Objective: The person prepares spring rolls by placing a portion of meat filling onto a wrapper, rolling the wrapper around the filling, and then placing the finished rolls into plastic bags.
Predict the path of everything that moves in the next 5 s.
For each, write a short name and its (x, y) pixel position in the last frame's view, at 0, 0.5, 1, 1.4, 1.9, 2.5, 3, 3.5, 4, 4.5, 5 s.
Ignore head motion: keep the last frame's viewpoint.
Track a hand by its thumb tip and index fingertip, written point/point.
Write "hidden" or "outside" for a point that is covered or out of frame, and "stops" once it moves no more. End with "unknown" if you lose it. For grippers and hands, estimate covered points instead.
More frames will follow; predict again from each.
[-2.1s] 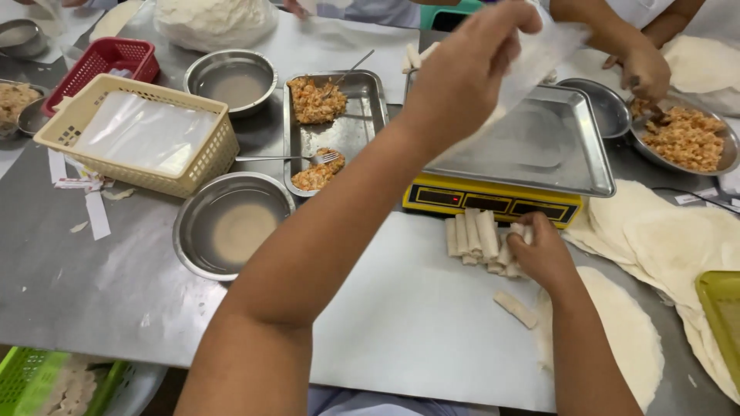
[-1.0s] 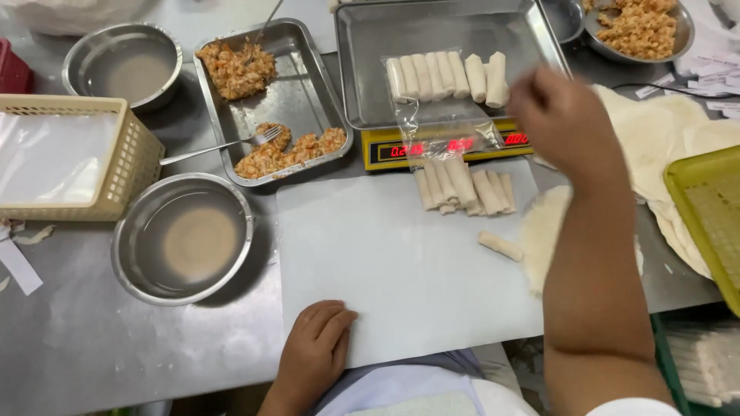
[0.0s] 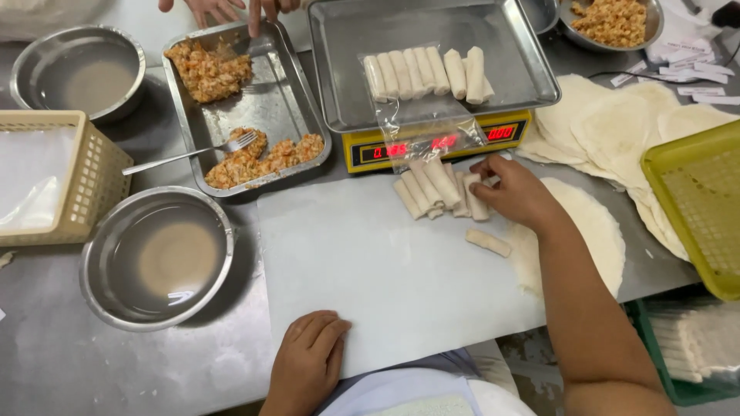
thin spring roll wrapper: (578, 237) (578, 237) (578, 237) (578, 237) (578, 237) (578, 237) (578, 237) (578, 237) (639, 263) (691, 265) outside
white spring roll: hidden (477, 201) (507, 67) (506, 74) stops
white spring roll: hidden (489, 204) (516, 75) (531, 96) stops
white spring roll: hidden hidden (494, 193) (490, 196) (547, 128) (524, 120) (488, 191) stops
left hand: (338, 334)/(346, 324) (338, 333)/(347, 324) (336, 332)/(344, 322) (337, 332)/(344, 323) (336, 333)/(344, 324) (337, 333)/(345, 322) (499, 260)/(512, 256) (494, 203)/(494, 206) (517, 249)/(521, 226) (591, 326)/(607, 292) (573, 260)/(560, 239)
right hand: (474, 185)/(475, 176) (470, 194)/(475, 184) (510, 53)/(523, 36) (506, 184)/(492, 173) (548, 133)/(546, 110) (530, 125)/(518, 107) (549, 196)/(541, 188) (524, 245)/(531, 230) (587, 228)/(586, 221) (606, 269)/(655, 240) (720, 207)/(703, 174)

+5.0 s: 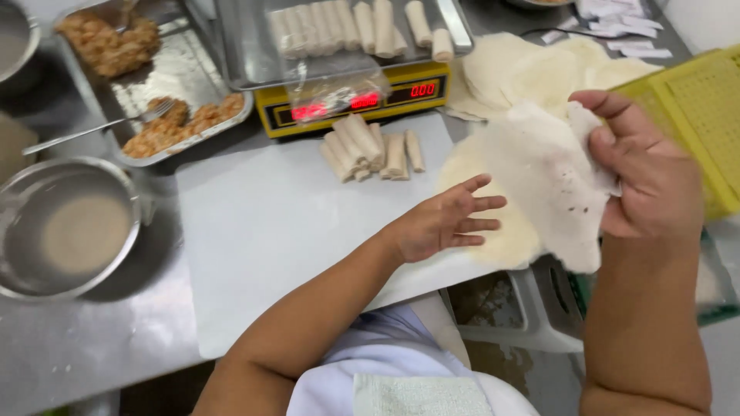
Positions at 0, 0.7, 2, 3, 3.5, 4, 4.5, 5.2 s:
metal fork: (102, 127) (102, 127) (108, 128) (176, 96) (178, 110) (183, 129) (276, 169) (315, 236)
thin spring roll wrapper: (555, 185) (244, 258) (223, 262) stops
portion of orange meat filling: hidden hidden hidden hidden hidden (157, 140) (214, 211) (263, 271)
left hand: (472, 204)/(473, 189) (270, 219)/(268, 183) (287, 279)/(284, 232) (139, 171)/(154, 169) (125, 177)/(151, 164) (121, 181)/(154, 164) (172, 274)/(172, 259) (226, 277)/(236, 246)
right hand: (592, 134)/(579, 102) (285, 221)/(258, 144) (82, 143)/(61, 136) (199, 104)/(188, 96) (203, 106)/(184, 101) (219, 120)/(182, 125) (312, 158)/(276, 167) (348, 236)/(331, 233)

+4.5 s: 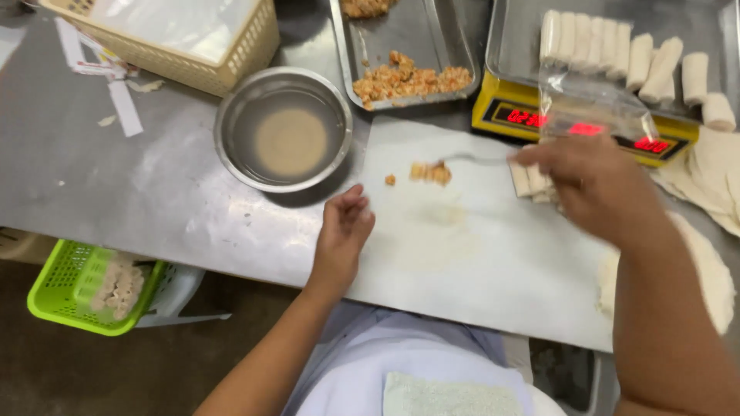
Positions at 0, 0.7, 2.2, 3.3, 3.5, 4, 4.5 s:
metal fork: (491, 159) (483, 236) (483, 178) (637, 60) (666, 37) outside hidden
thin spring roll wrapper: (430, 231) (430, 231) (457, 219) (616, 38) (610, 38) (636, 18) (487, 129)
portion of orange meat filling: (430, 173) (424, 242) (450, 229) (611, 48) (603, 50) (555, 79) (492, 117)
left hand: (367, 209)/(360, 195) (390, 231)/(413, 209) (425, 213)/(449, 197) (526, 56)/(551, 36) (541, 68)/(569, 33) (585, 13)/(585, 17) (440, 124)/(450, 113)
right hand: (551, 168)/(508, 160) (526, 252)/(503, 239) (495, 208)/(497, 196) (707, 68)/(699, 62) (663, 85)/(661, 68) (693, 39)/(693, 35) (565, 138)/(572, 138)

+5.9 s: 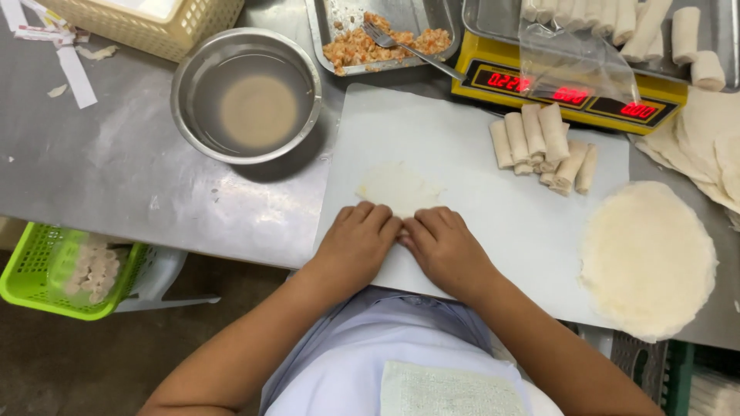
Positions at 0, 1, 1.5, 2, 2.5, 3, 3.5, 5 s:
thin spring roll wrapper: (400, 202) (400, 215) (400, 216) (418, 221) (418, 211) (413, 213) (413, 226) (408, 229)
left hand: (392, 234)/(393, 226) (379, 225)/(374, 223) (378, 235)/(385, 226) (390, 243)/(397, 233) (392, 238)/(406, 227) (407, 210)/(407, 198) (407, 249)/(410, 233) (398, 251)/(414, 235)
right hand: (403, 236)/(405, 220) (435, 226)/(424, 208) (411, 248)/(393, 228) (439, 260)/(425, 235) (421, 243)/(413, 234) (424, 219)/(427, 220) (431, 219)/(439, 197) (316, 118)/(305, 118)

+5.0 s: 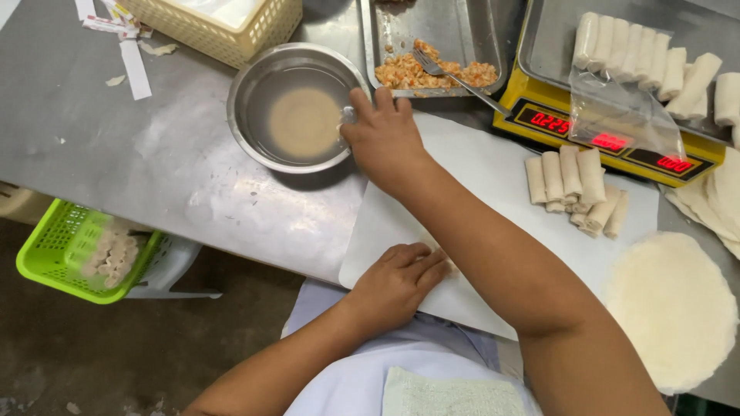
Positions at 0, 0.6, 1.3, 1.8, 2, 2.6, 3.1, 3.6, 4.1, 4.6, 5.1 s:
thin spring roll wrapper: (443, 257) (443, 255) (441, 260) (446, 267) (443, 257) (445, 264) (440, 254) (439, 248) (442, 255) (446, 235) (450, 231)
left hand: (430, 277)/(447, 263) (423, 274)/(448, 266) (429, 278)/(441, 267) (427, 275)/(435, 268) (424, 275)/(432, 270) (426, 272)/(432, 265) (425, 268)/(429, 257) (431, 255)/(427, 252) (431, 248)/(435, 242) (432, 219)/(430, 218) (436, 234)/(445, 217)
right hand: (364, 138)/(352, 137) (491, 226)/(472, 192) (505, 272)/(444, 256) (479, 254)/(428, 225) (481, 233)/(432, 204) (475, 253)/(427, 226) (447, 275)/(455, 265) (445, 269)/(445, 258) (446, 259)/(446, 248) (461, 233)/(461, 233) (458, 233)/(458, 222)

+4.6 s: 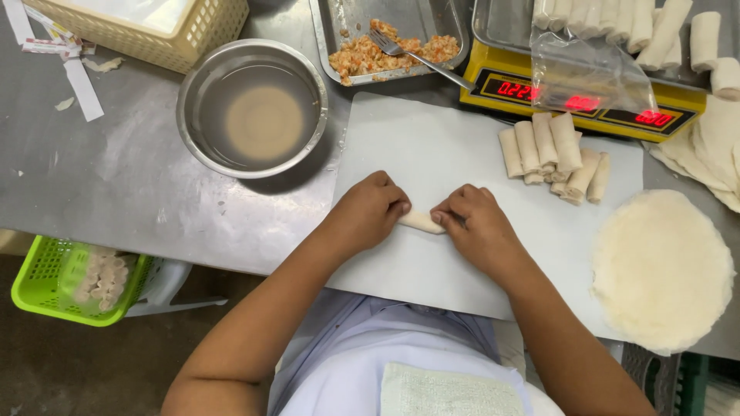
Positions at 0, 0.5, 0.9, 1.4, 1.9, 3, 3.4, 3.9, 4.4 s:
clear plastic bag of spring rolls: (586, 37) (586, 37) (586, 37) (586, 37) (594, 5) (371, 185) (367, 175) stops
thin spring roll wrapper: (421, 221) (424, 217) (436, 282) outside hidden hidden hidden hidden hidden
small bunch of spring rolls: (657, 31) (657, 31) (657, 31) (657, 31) (657, 31) (631, 89) hidden hidden hidden
white spring roll: (725, 77) (725, 77) (725, 77) (725, 77) outside hidden hidden hidden hidden
white spring roll: hidden hidden hidden hidden hidden (633, 59) (698, 140) (588, 252) (588, 252)
white spring roll: hidden hidden hidden hidden hidden (665, 178) (665, 178) (627, 191) (674, 202)
handful of spring rolls: hidden hidden hidden hidden hidden hidden (623, 158) (623, 155) (698, 162)
left hand: (404, 206)/(403, 205) (409, 222)/(417, 203) (423, 283)/(438, 263) (486, 156)/(513, 130) outside (411, 190)/(422, 167) (556, 184)/(576, 176) (570, 162)/(584, 160) (700, 191)/(681, 146)
right hand: (436, 217)/(437, 216) (432, 217)/(433, 206) (448, 293)/(444, 273) outside outside (624, 85)/(638, 57) (721, 164)/(712, 141) (661, 214)/(647, 183) (679, 222)/(704, 207)

